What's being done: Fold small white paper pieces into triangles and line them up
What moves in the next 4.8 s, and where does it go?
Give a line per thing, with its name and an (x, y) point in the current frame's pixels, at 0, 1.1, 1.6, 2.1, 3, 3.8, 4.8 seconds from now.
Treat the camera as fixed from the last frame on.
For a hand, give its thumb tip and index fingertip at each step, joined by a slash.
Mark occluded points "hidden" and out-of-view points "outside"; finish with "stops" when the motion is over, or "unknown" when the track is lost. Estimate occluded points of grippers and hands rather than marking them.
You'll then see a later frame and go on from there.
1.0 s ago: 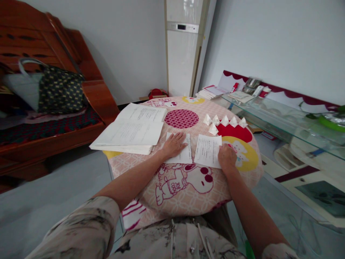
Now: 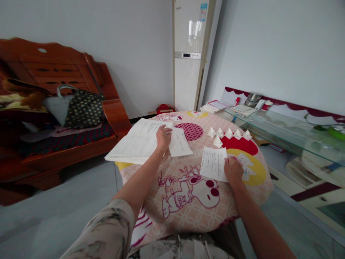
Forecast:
white printed paper piece: (214, 163) (201, 157) (199, 152) (199, 156) stops
white printed paper piece: (178, 142) (170, 135) stops
left hand: (168, 134)/(171, 130) (186, 160)/(195, 146) (190, 157)/(194, 157) (191, 160)/(186, 164) (187, 154)/(184, 145) stops
right hand: (226, 159)/(227, 162) (210, 149)/(211, 154) (216, 148)/(208, 156) (206, 163)/(204, 162) (209, 157)/(206, 153) (209, 157)/(206, 157) (209, 157)/(207, 157)

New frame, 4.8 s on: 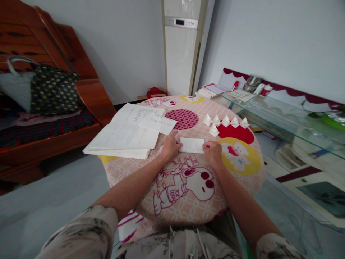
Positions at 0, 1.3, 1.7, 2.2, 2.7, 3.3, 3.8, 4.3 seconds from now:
left hand: (180, 145)/(178, 132) (189, 157)/(195, 153) stops
right hand: (204, 147)/(201, 146) (201, 144)/(198, 143) (198, 150)/(195, 151) (205, 154)/(202, 154) (199, 147)/(197, 149) (196, 152)/(195, 154) (191, 152)/(188, 153) (196, 157)/(195, 160)

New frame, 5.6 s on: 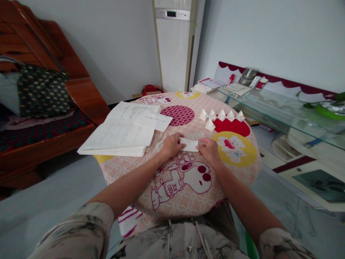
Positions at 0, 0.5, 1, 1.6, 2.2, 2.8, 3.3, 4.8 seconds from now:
left hand: (183, 145)/(183, 138) (183, 144)/(181, 135) (183, 145)/(181, 135) (182, 144)/(181, 134) (183, 149)/(195, 150) stops
right hand: (197, 147)/(197, 140) (197, 147)/(196, 143) (197, 147)/(196, 144) (198, 147)/(197, 144) (198, 148)/(196, 145) (200, 150)/(200, 151) (199, 151)/(199, 153) (201, 154)/(196, 155)

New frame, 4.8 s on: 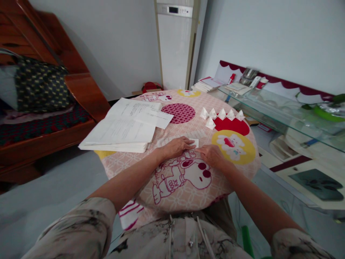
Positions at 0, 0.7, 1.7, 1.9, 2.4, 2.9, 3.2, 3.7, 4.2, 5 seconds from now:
left hand: (186, 148)/(196, 148) (185, 148)/(197, 149) (171, 148)/(181, 151) (171, 144)/(177, 148) (182, 142)/(184, 136) (178, 140)/(182, 141) (173, 139)/(181, 139) (180, 147)/(190, 146) (176, 144)/(188, 143) (178, 147)/(183, 147)
right hand: (201, 152)/(196, 153) (200, 148)/(191, 146) (199, 152)/(192, 152) (201, 150)/(193, 150) (201, 139)/(196, 133) (199, 141)/(196, 134) (196, 146)/(194, 140) (193, 149)/(193, 142) (189, 149)/(187, 146) (190, 154)/(189, 158)

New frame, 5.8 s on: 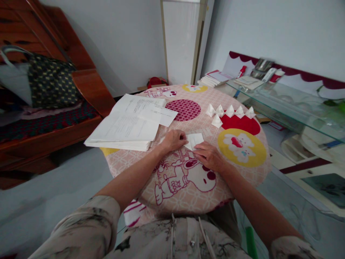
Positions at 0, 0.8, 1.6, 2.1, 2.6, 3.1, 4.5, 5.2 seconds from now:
left hand: (185, 141)/(184, 142) (186, 140)/(185, 142) (186, 140)/(185, 141) (186, 140)/(185, 141) (186, 140)/(185, 141) (187, 142)/(186, 136) (180, 142)/(185, 143) (186, 147)/(190, 147)
right hand: (195, 154)/(192, 158) (196, 154)/(192, 157) (194, 154)/(189, 153) (194, 155)/(189, 153) (192, 154)/(190, 155) (190, 155)/(190, 156) (187, 149)/(190, 153) (199, 149)/(197, 144)

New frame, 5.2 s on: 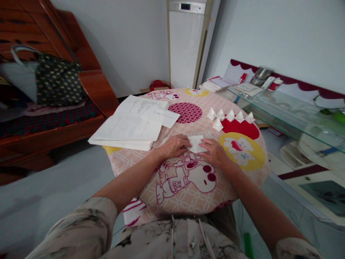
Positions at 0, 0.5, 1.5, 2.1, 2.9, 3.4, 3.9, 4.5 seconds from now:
left hand: (187, 149)/(191, 148) (191, 148)/(192, 150) (188, 150)/(193, 152) (187, 153)/(194, 156) stops
right hand: (200, 151)/(198, 146) (201, 151)/(197, 150) (204, 152)/(200, 154) (197, 144)/(196, 147) (195, 144)/(194, 145) (198, 142)/(194, 140) (198, 142)/(195, 140) (201, 140)/(198, 138)

